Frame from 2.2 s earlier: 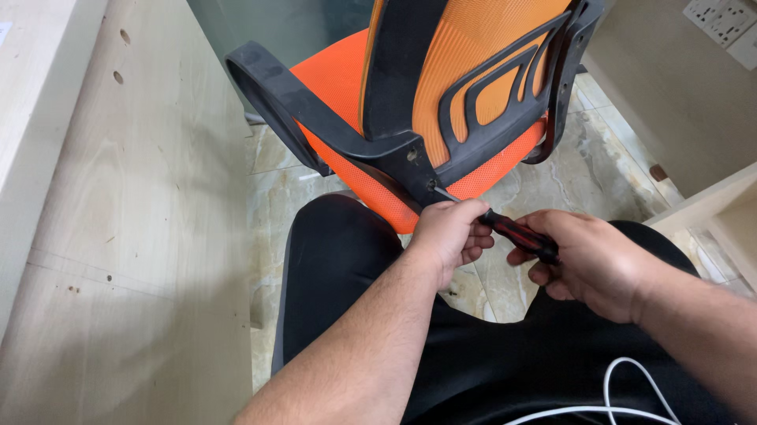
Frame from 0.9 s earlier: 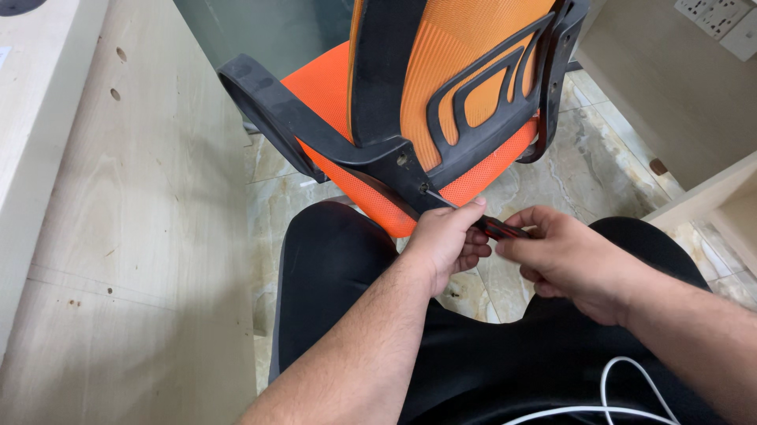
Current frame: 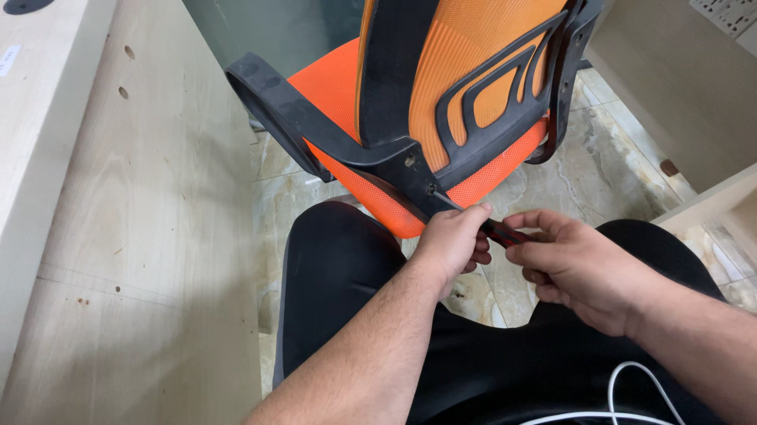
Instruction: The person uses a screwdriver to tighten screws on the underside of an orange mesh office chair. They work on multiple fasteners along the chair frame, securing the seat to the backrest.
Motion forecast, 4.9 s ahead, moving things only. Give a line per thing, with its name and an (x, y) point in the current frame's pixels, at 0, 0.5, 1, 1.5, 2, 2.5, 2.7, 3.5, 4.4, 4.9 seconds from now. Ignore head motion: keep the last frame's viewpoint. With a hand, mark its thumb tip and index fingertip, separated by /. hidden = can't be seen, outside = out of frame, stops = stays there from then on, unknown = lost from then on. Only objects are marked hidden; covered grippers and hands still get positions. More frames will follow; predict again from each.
right hand: (506, 248)/(500, 226) (503, 248)/(494, 242) (501, 273)/(502, 255) (505, 257)/(510, 253) (509, 272)/(515, 241) (503, 261)/(503, 251) (500, 249)/(498, 264) (510, 264)/(508, 241) (508, 244)/(502, 248) (502, 257)/(504, 253)

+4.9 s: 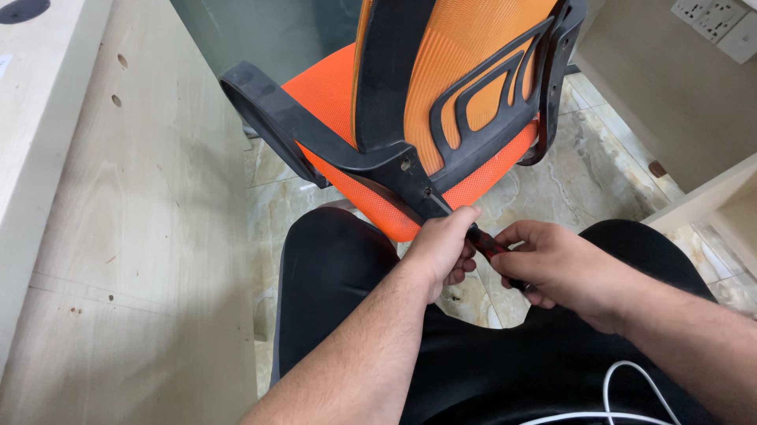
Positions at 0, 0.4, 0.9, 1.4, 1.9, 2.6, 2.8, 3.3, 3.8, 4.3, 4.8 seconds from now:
red and black screwdriver: (483, 241) (481, 239) (482, 236) (484, 235) (483, 238) (480, 232) (487, 229) (485, 224) (483, 232) stops
left hand: (474, 212)/(484, 240) (472, 208)/(482, 235) (467, 213)/(473, 236) (472, 207)/(474, 242) (475, 212)/(476, 243) (462, 199)/(476, 226) (472, 204)/(476, 231) (472, 204)/(478, 233) (467, 203)/(475, 225) (474, 203)/(481, 227) (474, 205)/(484, 232)
right hand: (490, 259)/(493, 256) (501, 243)/(490, 261) (494, 245)/(488, 251) (493, 260)/(488, 242) (502, 268)/(499, 246) (493, 220)/(475, 234) (499, 250)/(498, 224) (501, 252)/(499, 219) (483, 252)/(467, 216) (500, 252)/(489, 217) (498, 246)/(491, 219)

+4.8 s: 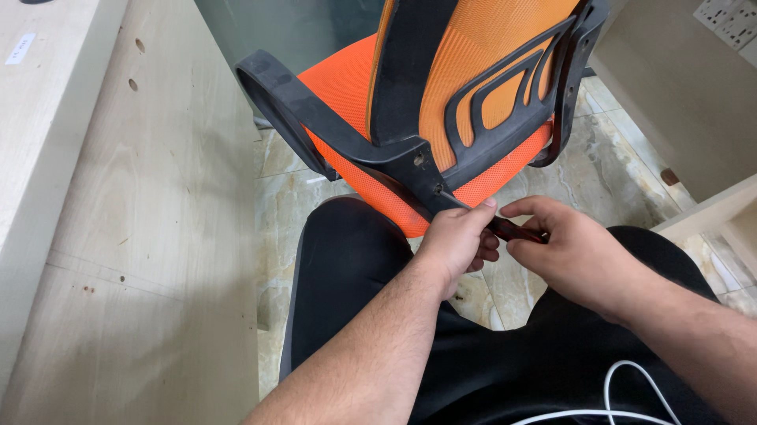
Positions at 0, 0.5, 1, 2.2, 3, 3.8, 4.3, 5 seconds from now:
right hand: (514, 244)/(507, 217) (517, 245)/(512, 211) (521, 259)/(514, 236) (517, 227)/(489, 232) (509, 239)/(507, 238) (511, 244)/(505, 235) (515, 249)/(504, 222) (521, 237)/(497, 247)

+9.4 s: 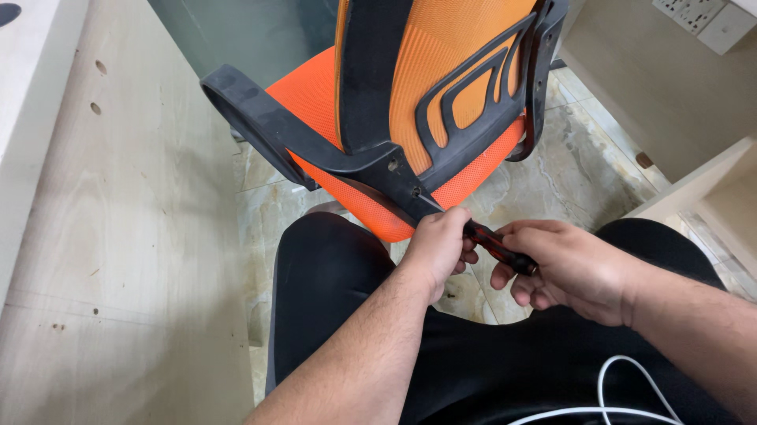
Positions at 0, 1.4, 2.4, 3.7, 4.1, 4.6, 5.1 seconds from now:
left hand: (466, 208)/(478, 231) (469, 207)/(477, 223) (477, 205)/(484, 224) (477, 206)/(479, 233) (472, 203)/(474, 229) (458, 202)/(467, 223) (455, 201)/(462, 232)
right hand: (503, 235)/(485, 250) (493, 237)/(487, 238) (507, 225)/(491, 237) (505, 266)/(497, 228) (492, 260)/(491, 232) (482, 244)/(474, 229) (477, 250)/(465, 215)

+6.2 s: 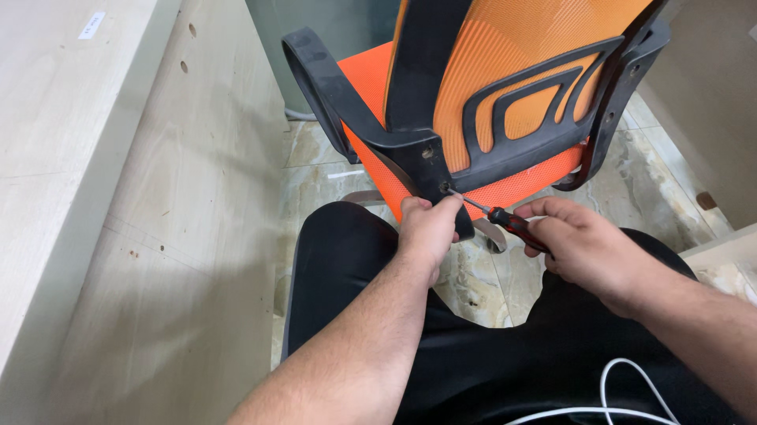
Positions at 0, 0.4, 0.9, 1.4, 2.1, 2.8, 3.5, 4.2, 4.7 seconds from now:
red and black screwdriver: (505, 220) (523, 216) (516, 226) (534, 223) (536, 233) (544, 237) stops
left hand: (458, 196)/(430, 203) (494, 198)/(487, 235) (485, 202)/(489, 215) (498, 198)/(483, 215) (520, 212)/(529, 227) (538, 214)/(546, 241) (538, 215)/(546, 237) (531, 219)/(535, 243) (535, 220)/(537, 239)
right hand: (531, 222)/(513, 225) (537, 244)/(536, 210) (540, 230)/(527, 237) (567, 215)/(545, 228) (559, 239)/(551, 227) (557, 255)/(557, 253) (558, 243)/(548, 244) (556, 266)/(555, 239) (565, 274)/(561, 238)

